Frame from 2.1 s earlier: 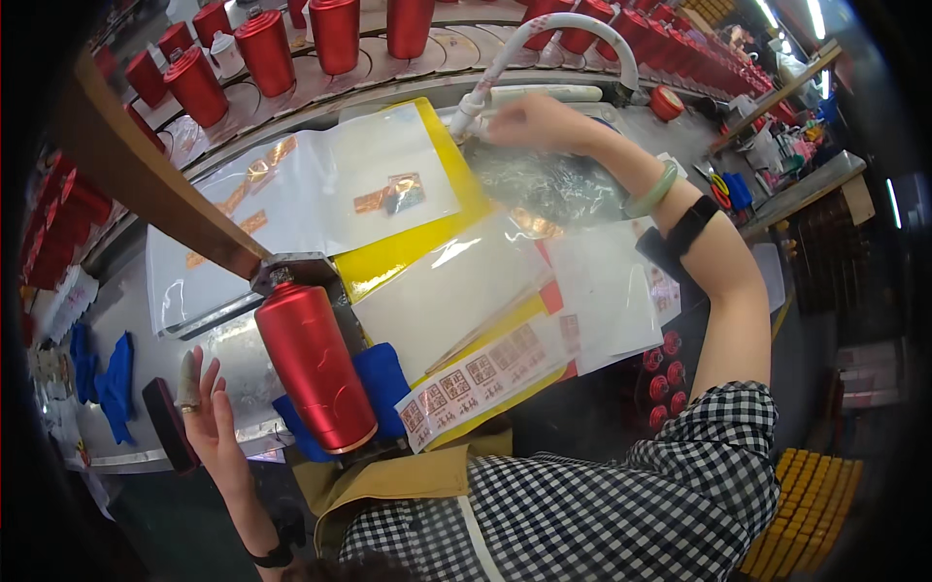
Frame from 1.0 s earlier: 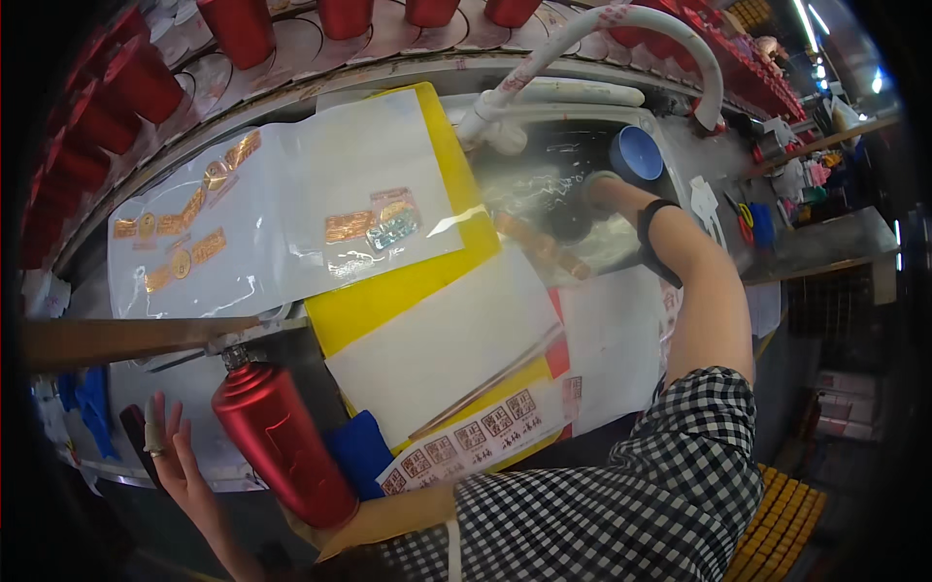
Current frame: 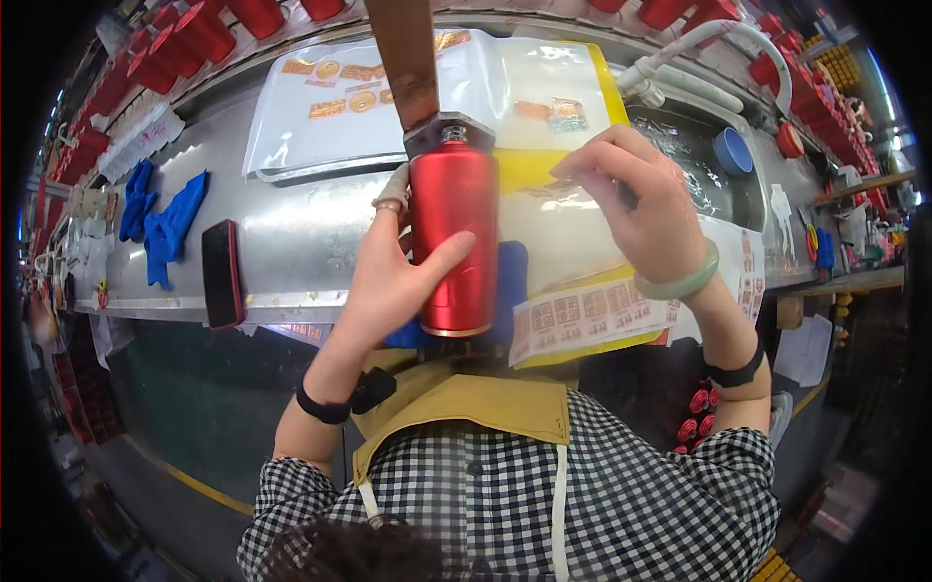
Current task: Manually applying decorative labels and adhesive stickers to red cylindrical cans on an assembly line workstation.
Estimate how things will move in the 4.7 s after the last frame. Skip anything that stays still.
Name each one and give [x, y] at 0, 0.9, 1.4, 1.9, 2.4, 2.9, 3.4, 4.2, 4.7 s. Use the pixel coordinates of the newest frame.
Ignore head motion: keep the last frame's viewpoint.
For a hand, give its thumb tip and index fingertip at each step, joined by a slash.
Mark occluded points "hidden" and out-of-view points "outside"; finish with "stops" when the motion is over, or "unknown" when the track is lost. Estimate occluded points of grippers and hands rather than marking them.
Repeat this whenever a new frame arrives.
gold character decal: [559, 186] [467, 202] [468, 211] stops
black squeegee card: [626, 194] [519, 179] [522, 165] [524, 165] [524, 163] [523, 165] [543, 192] [534, 196] [534, 223]
left hand: [462, 234]/[425, 172] [475, 234]/[424, 166] [480, 239]/[424, 170] [480, 235]/[425, 175] [480, 230]/[428, 174] [478, 229]/[428, 174] [438, 183]/[422, 148] [446, 185]/[429, 147] [455, 227]/[421, 167]
right hand: [589, 178]/[572, 172] [481, 181]/[473, 164] [472, 163]/[471, 145] [471, 164]/[472, 149] [471, 161]/[472, 149] [472, 162]/[474, 149] [490, 176]/[497, 151] [473, 190]/[494, 154] [470, 233]/[506, 163]

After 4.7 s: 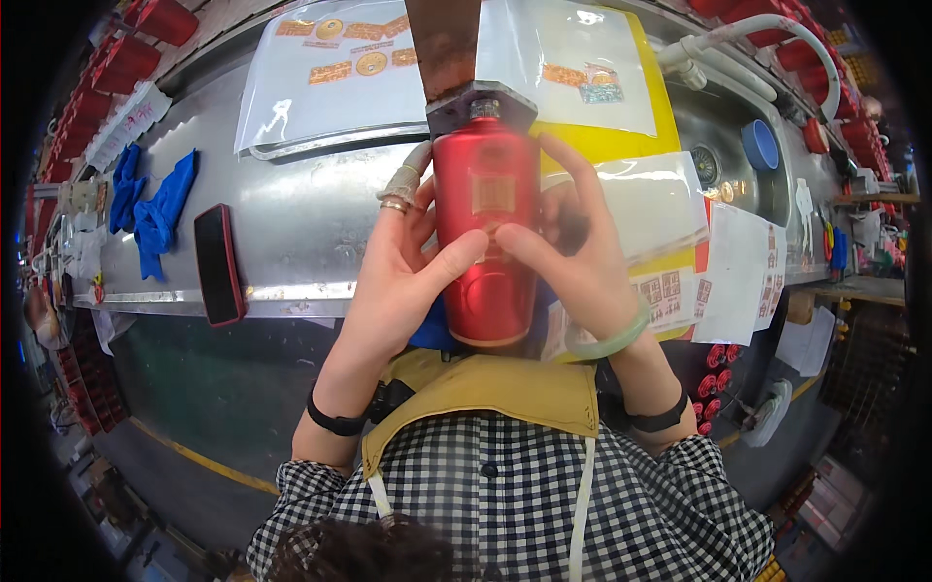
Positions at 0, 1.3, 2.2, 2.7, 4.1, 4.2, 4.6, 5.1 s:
gold character decal: [492, 214] [490, 209] [485, 209] [488, 206] [497, 213] [496, 212] [493, 216] [481, 195]
black squeegee card: [569, 226] [574, 216] [578, 201] [533, 208] [561, 156] [565, 157] [575, 163] [609, 172]
left hand: [479, 230]/[437, 149] [472, 218]/[436, 148] [464, 217]/[441, 152] [403, 180]/[449, 154] [479, 147]/[474, 121] [477, 143]/[474, 122] [434, 148]/[461, 130] [522, 291]/[509, 187]
right hand: [496, 236]/[538, 149] [523, 210]/[532, 157] [551, 218]/[559, 156] [537, 283]/[513, 261] [503, 151]/[517, 139] [503, 148]/[516, 140] [527, 145]/[517, 140] [585, 144]/[551, 133]

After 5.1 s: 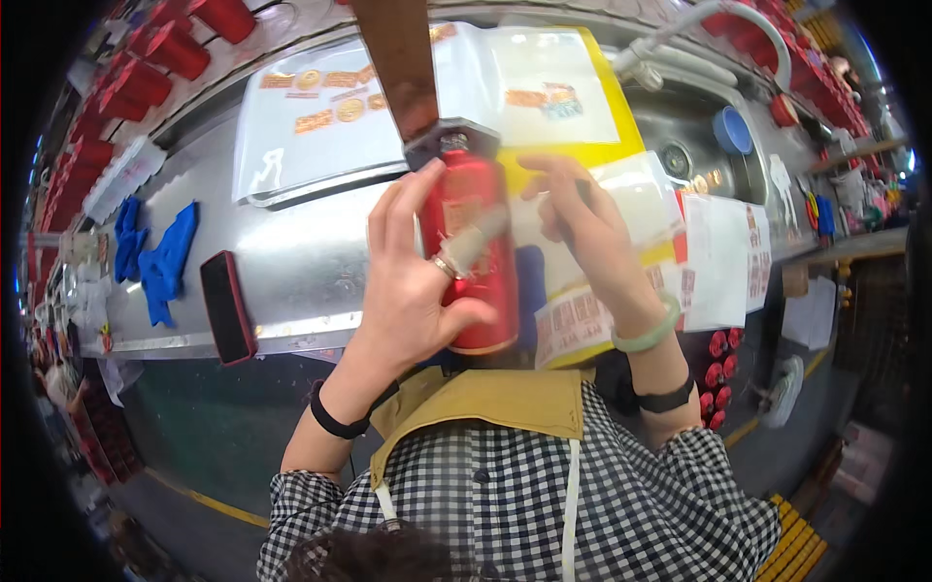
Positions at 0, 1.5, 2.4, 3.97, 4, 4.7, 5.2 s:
red metallic bottle: [470, 250] [502, 239] [478, 258] stops
gold character decal: [467, 227] [514, 208] [465, 239] [460, 239] stops
black squeegee card: [580, 194] [577, 236] [553, 237] [547, 263] [547, 263] [540, 275] [530, 283]
left hand: [510, 308]/[491, 218] [515, 245]/[444, 184] [464, 256]/[435, 189] [499, 247]/[440, 182] [498, 247]/[440, 182] [491, 244]/[432, 174] [488, 247]/[441, 184]
right hand: [554, 172]/[525, 165] [549, 194]/[542, 167] [511, 256]/[518, 180] [531, 252]/[540, 230] [531, 252]/[540, 230] [528, 264]/[529, 246] [521, 264]/[529, 247]

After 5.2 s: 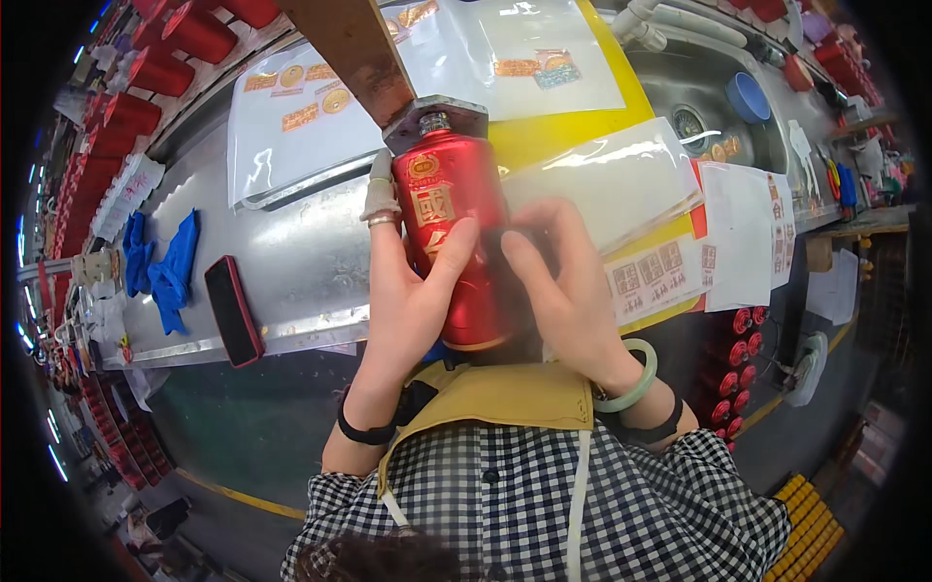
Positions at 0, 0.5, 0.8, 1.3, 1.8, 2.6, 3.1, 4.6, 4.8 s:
black squeegee card: [521, 262] [520, 263] [537, 247] [538, 248] [516, 267] [531, 205] [526, 204] [541, 210] [534, 212]
left hand: [469, 226]/[415, 164] [470, 230]/[433, 182] [483, 230]/[433, 176] [464, 220]/[401, 157] [458, 237]/[403, 165] [476, 239]/[414, 167] [481, 242]/[415, 172] [450, 218]/[397, 163] [452, 217]/[395, 163]
right hand: [508, 241]/[518, 222] [513, 237]/[518, 220] [538, 219]/[545, 204] [525, 231]/[527, 212] [506, 248]/[514, 227] [474, 207]/[500, 190] [473, 206]/[493, 193] [521, 206]/[530, 186] [512, 215]/[523, 190]

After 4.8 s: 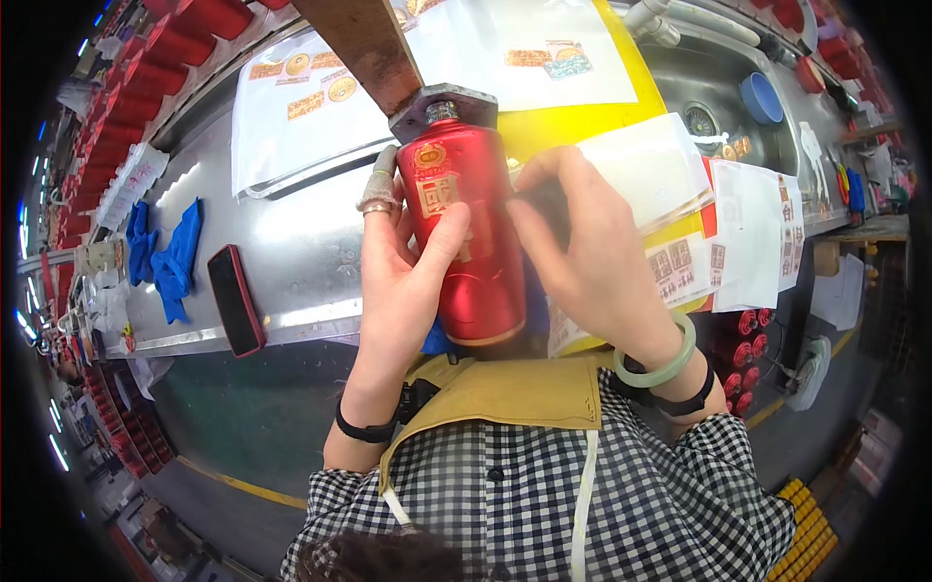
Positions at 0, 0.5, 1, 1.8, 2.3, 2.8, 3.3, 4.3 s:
black squeegee card: [545, 207] [541, 198] [542, 197] [541, 192] [554, 188] [531, 206] [532, 204] [534, 232]
left hand: [459, 210]/[401, 153] [454, 210]/[403, 150] [457, 211]/[405, 152] [458, 212]/[408, 153] [462, 209]/[409, 150] [449, 198]/[401, 145] [449, 202]/[399, 144] [487, 211]/[412, 139]
right hand: [522, 209]/[533, 184] [494, 213]/[502, 194] [493, 212]/[500, 196] [492, 204]/[498, 197] [515, 181]/[524, 176] [493, 207]/[518, 181] [490, 210]/[518, 179] [500, 242]/[516, 208]

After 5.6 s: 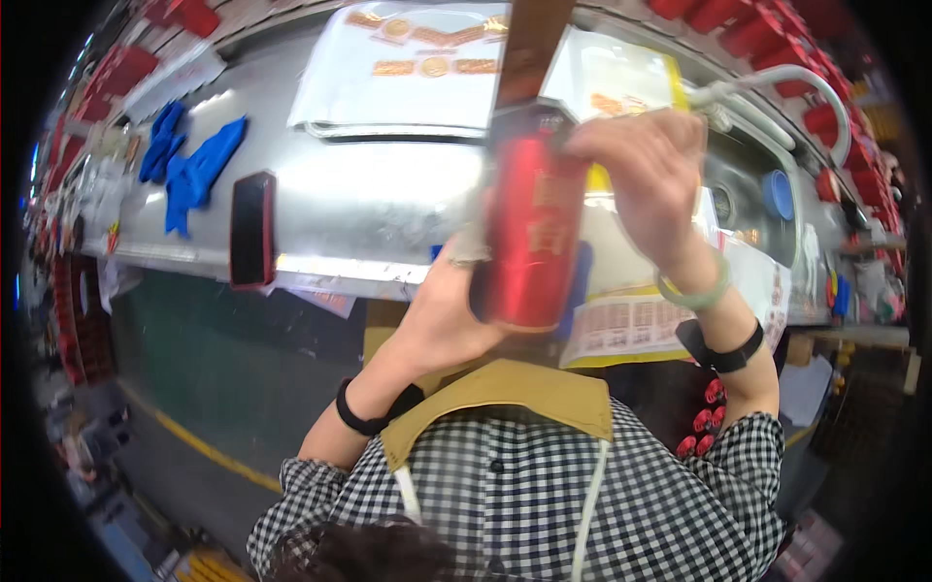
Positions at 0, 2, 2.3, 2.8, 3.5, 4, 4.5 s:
gold character decal: [549, 208] [550, 216] [552, 218] [548, 212] [534, 211] [524, 209] [537, 206]
black squeegee card: hidden [579, 123] [578, 141] [576, 168] [572, 206] [581, 176] [651, 131]
left hand: [540, 321]/[499, 181] [501, 237]/[506, 187] [491, 235]/[510, 188] [426, 250]/[483, 181] [545, 331]/[490, 201] [541, 328]/[482, 198] [553, 325]/[494, 176]
right hand: [589, 181]/[571, 169] [604, 135]/[593, 107] [581, 137]/[571, 111] [568, 183]/[558, 153] [580, 232]/[571, 215] [592, 216]/[580, 208] [657, 134]/[661, 110]

